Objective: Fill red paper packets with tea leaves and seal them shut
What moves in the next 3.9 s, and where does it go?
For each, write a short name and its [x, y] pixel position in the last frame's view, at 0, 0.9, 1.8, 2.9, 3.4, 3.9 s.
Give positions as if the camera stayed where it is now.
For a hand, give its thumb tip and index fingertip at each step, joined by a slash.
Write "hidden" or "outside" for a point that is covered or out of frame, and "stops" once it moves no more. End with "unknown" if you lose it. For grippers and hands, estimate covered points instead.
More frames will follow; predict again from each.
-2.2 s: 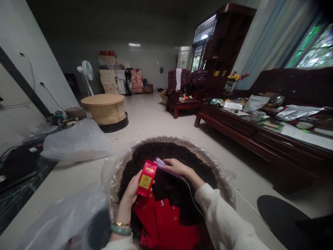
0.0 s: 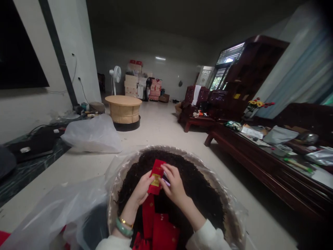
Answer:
red packet with gold label: [156, 177] [157, 188] [162, 176] [154, 171] stops
left hand: [160, 175]/[161, 170] [160, 176]/[160, 179] [156, 177]/[162, 167] [153, 172]/[154, 160] [148, 166]/[151, 161] [148, 161]/[150, 161]
right hand: [160, 178]/[159, 166] [161, 177]/[161, 179] [165, 165]/[153, 173] [166, 165]/[170, 161] [174, 180]/[173, 172] [180, 166]/[180, 163]

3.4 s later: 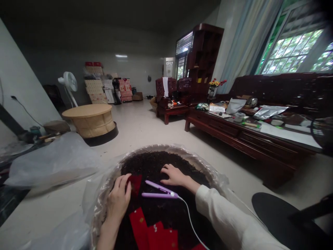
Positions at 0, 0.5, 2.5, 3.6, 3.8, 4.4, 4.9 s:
red packet with gold label: [135, 184] [135, 182] [145, 171] [147, 172] [143, 166] [147, 174] [145, 175]
left hand: [128, 182]/[130, 174] [127, 176]/[130, 174] [143, 170]/[145, 170] [144, 169]/[147, 170] [146, 172]/[141, 157] [151, 181]/[150, 172] [151, 180]/[147, 167]
right hand: [162, 182]/[160, 174] [163, 165]/[163, 163] [146, 145]/[142, 147] [146, 173]/[149, 175] [145, 166]/[147, 168] [145, 163]/[151, 168] [143, 163]/[147, 164]

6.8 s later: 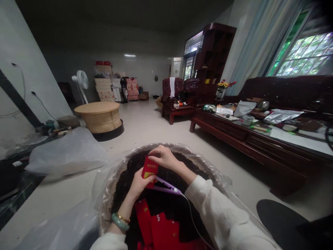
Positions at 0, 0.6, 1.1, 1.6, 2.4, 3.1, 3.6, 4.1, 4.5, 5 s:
purple heat sealer: [166, 187] [166, 187] [166, 187] [166, 187] [166, 187] [166, 187] [166, 187] [163, 174] [152, 169] [152, 168]
red packet with gold label: [150, 171] [150, 173] [151, 174] [150, 174] [150, 173] [151, 176] [144, 177] [140, 177] [149, 183] [150, 185]
left hand: [156, 176]/[153, 171] [157, 176]/[153, 169] [157, 178]/[154, 170] [157, 177]/[153, 170] [156, 176]/[153, 170] [157, 179]/[154, 171] [152, 174]/[149, 173] [147, 175]/[144, 172] [157, 182]/[153, 178] [158, 182]/[155, 179]
right hand: [149, 158]/[147, 158] [150, 164]/[149, 161] [152, 174]/[154, 169] [155, 173]/[151, 169] [158, 155]/[158, 153] [142, 164]/[150, 164] [152, 154]/[152, 160] [156, 175]/[156, 168] [147, 174]/[146, 167] [148, 169]/[147, 168]

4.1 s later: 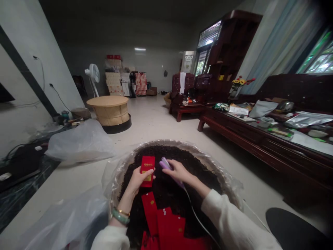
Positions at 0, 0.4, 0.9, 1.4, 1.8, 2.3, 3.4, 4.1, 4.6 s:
purple heat sealer: [171, 170] [161, 164] [162, 163] [162, 161] [166, 159] [165, 162] [163, 162] [174, 182] [174, 182]
red packet with gold label: [147, 171] [156, 178] [157, 179] [157, 178] [156, 177] [157, 178] [156, 179] [153, 178] [156, 188]
left hand: [155, 169]/[152, 166] [164, 177]/[160, 172] [166, 177]/[162, 174] [156, 165]/[163, 171] [154, 165]/[161, 172] [156, 167]/[159, 174] [155, 167]/[158, 174] [152, 167]/[155, 174] [158, 174]/[160, 182]
right hand: [163, 170]/[163, 164] [155, 168]/[153, 162] [156, 163]/[154, 163] [157, 163]/[156, 162] [161, 160]/[159, 157] [160, 166]/[159, 161] [158, 164]/[157, 162] [165, 163]/[163, 164] [156, 165]/[163, 172]

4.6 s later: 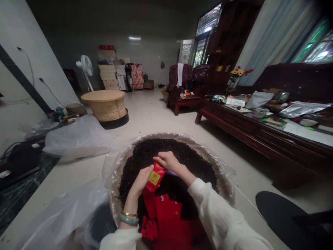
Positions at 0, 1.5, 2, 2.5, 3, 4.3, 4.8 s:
purple heat sealer: [172, 173] [162, 162] [162, 163] [167, 164] hidden [176, 160] [176, 160]
red packet with gold label: [155, 177] [150, 174] [150, 174] [149, 173] [151, 175] outside hidden
left hand: [155, 165]/[158, 172] [150, 165]/[152, 170] [149, 165]/[152, 170] [147, 165]/[151, 170] [150, 164]/[154, 170] unknown
right hand: [153, 156]/[161, 163] [156, 162]/[154, 162] [157, 162]/[154, 162] [159, 157]/[155, 157] [153, 157]/[153, 158] [125, 179]/[124, 182] [176, 199]/[171, 198]

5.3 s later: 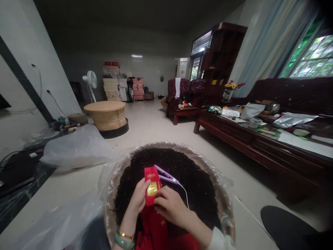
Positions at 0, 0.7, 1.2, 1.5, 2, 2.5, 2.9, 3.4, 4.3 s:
red packet with gold label: [152, 186] [152, 192] [151, 198] stops
left hand: [153, 179]/[154, 177] [155, 187]/[157, 183] [146, 181]/[149, 179] [143, 173]/[147, 174] [152, 176]/[150, 166] [152, 183]/[156, 171] [150, 184]/[154, 172] [150, 185]/[155, 174] [147, 185]/[157, 177]
right hand: [156, 202]/[153, 201] [154, 181]/[153, 177] [155, 182]/[155, 183] [155, 180]/[152, 183] [158, 178]/[152, 185] [162, 170]/[155, 179] [161, 173]/[151, 182] unknown

